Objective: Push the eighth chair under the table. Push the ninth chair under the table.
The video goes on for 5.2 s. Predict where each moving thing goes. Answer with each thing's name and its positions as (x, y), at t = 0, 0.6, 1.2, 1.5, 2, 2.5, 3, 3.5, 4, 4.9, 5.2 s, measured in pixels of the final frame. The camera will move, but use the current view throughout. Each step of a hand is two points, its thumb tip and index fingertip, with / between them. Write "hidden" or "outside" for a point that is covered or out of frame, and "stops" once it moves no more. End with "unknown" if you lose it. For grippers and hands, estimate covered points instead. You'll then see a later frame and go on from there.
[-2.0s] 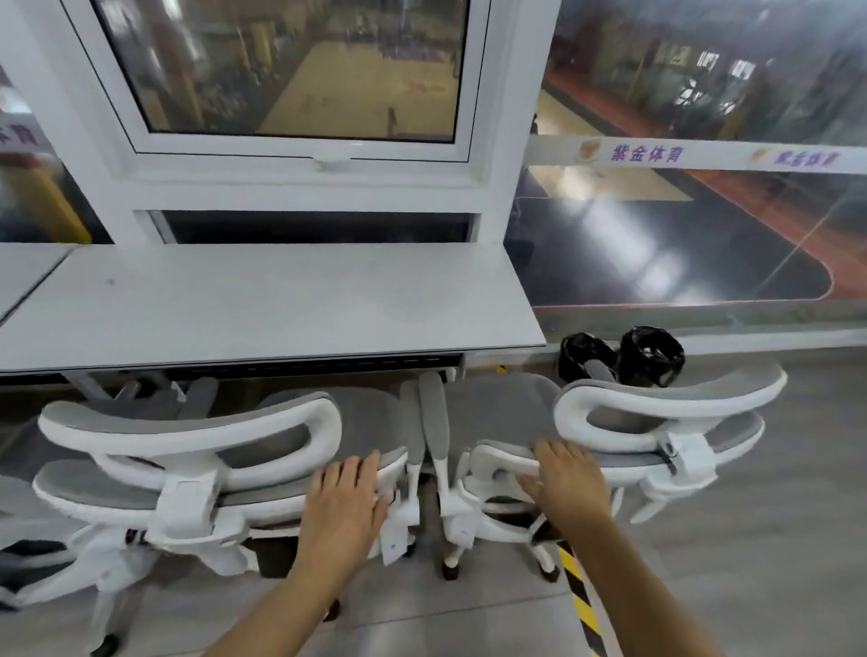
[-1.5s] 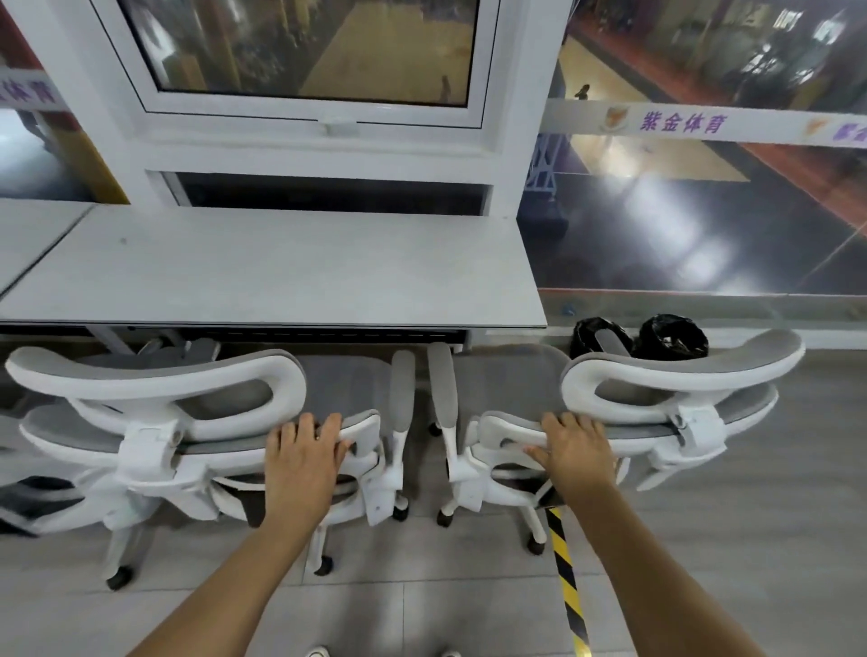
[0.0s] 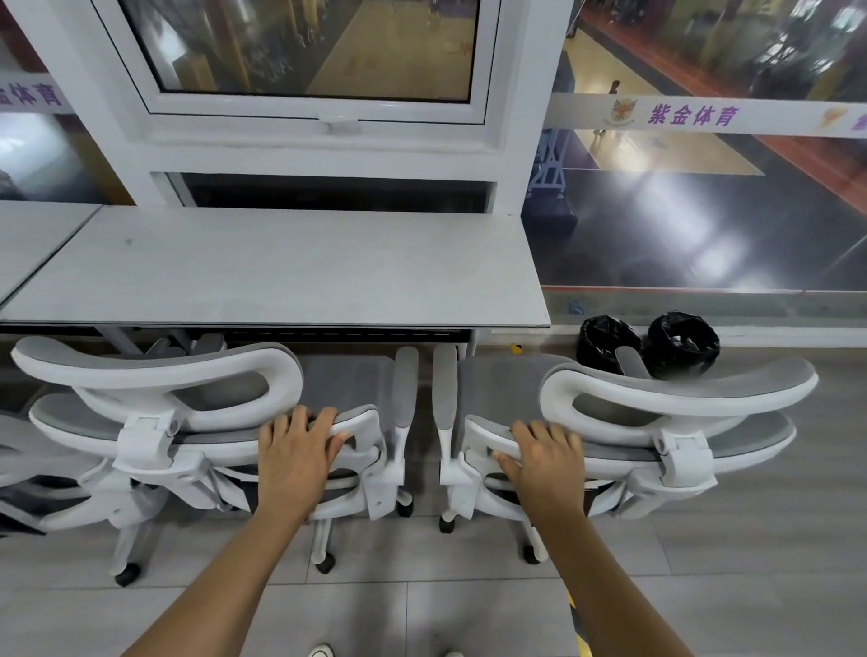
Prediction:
white and grey office chair: (620, 447) (620, 459) (619, 466) (621, 462) (617, 463) (624, 465) (624, 464) (163, 473) stops
white and grey office chair: (228, 444) (223, 442) (224, 442) (228, 439) (232, 442) (220, 448) (221, 448) (223, 448) (223, 448) (223, 448) (247, 438)
white and grey office chair: (57, 485) (57, 485) (57, 485) (57, 485) (57, 485) (57, 485) (57, 485) (57, 485) (57, 485) (57, 485) outside
left hand: (337, 438)/(327, 422) (337, 437)/(328, 420) (332, 442)/(333, 417) (332, 440)/(334, 416) (332, 437)/(335, 415) (323, 441)/(323, 422) (325, 442)/(326, 422) (299, 483)/(302, 454) outside outside outside
right hand: (503, 460)/(519, 441) (504, 463)/(516, 432) (516, 465)/(506, 431) (510, 455)/(507, 427) (509, 454)/(508, 428) (512, 458)/(512, 433) (512, 454)/(512, 429) (469, 456)/(470, 431) (127, 554)/(124, 517) outside (13, 424)/(46, 407)

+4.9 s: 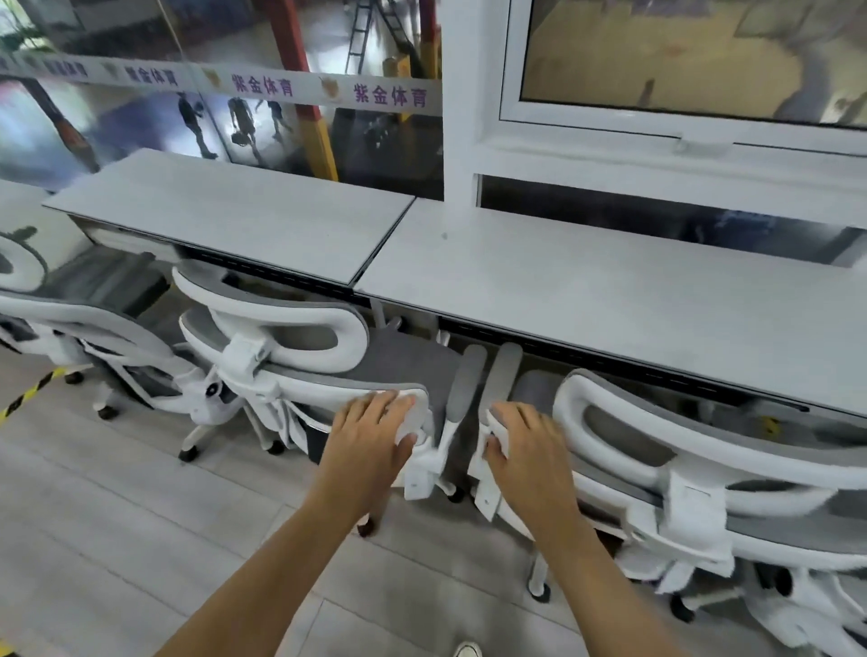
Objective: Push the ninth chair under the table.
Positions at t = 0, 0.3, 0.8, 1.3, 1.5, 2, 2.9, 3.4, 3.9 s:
white and grey office chair: (664, 501) (655, 486) (630, 473) (635, 474) (638, 476) (213, 366) stops
white and grey office chair: (309, 382) (305, 391) (297, 374) (293, 378) (291, 374) stops
left hand: (409, 434)/(407, 404) (394, 401)/(389, 385) (376, 384)/(373, 368) (381, 392)/(378, 375) (379, 392)/(376, 374) (373, 402)/(381, 372) (73, 451)/(93, 431) outside (4, 328)/(12, 310)
right hand: (497, 442)/(495, 416) (493, 422)/(509, 411) (492, 427)/(512, 421) (499, 463)/(518, 448) (500, 450)/(520, 439) (502, 443)/(509, 424) (131, 427)/(142, 405) outside (68, 314)/(75, 303)

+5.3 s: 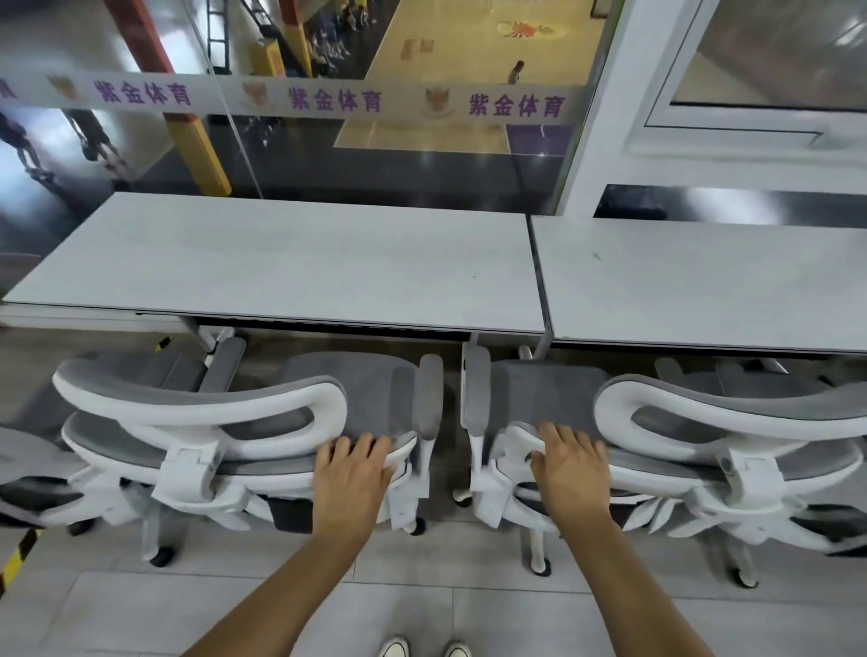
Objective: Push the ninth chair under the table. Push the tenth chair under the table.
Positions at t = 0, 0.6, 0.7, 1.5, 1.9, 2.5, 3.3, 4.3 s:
white and grey office chair: (677, 467) (677, 466) (677, 466) (676, 468) (487, 499) stops
white and grey office chair: (257, 463) (260, 449) (258, 449) (258, 447) (261, 450) (261, 450) (248, 439) (260, 455)
white and grey office chair: (61, 467) (61, 467) (61, 467) (61, 467) (61, 467) (61, 467) outside outside
left hand: (388, 475)/(377, 454) (385, 457)/(373, 438) (385, 458)/(372, 438) (385, 452)/(375, 429) (288, 511)/(293, 481) outside outside outside
right hand: (540, 464)/(544, 445) (539, 452)/(543, 435) (539, 450)/(544, 432) (543, 455)/(546, 431) (431, 483)/(431, 451) outside (53, 425)/(74, 402) (66, 435)/(84, 423)

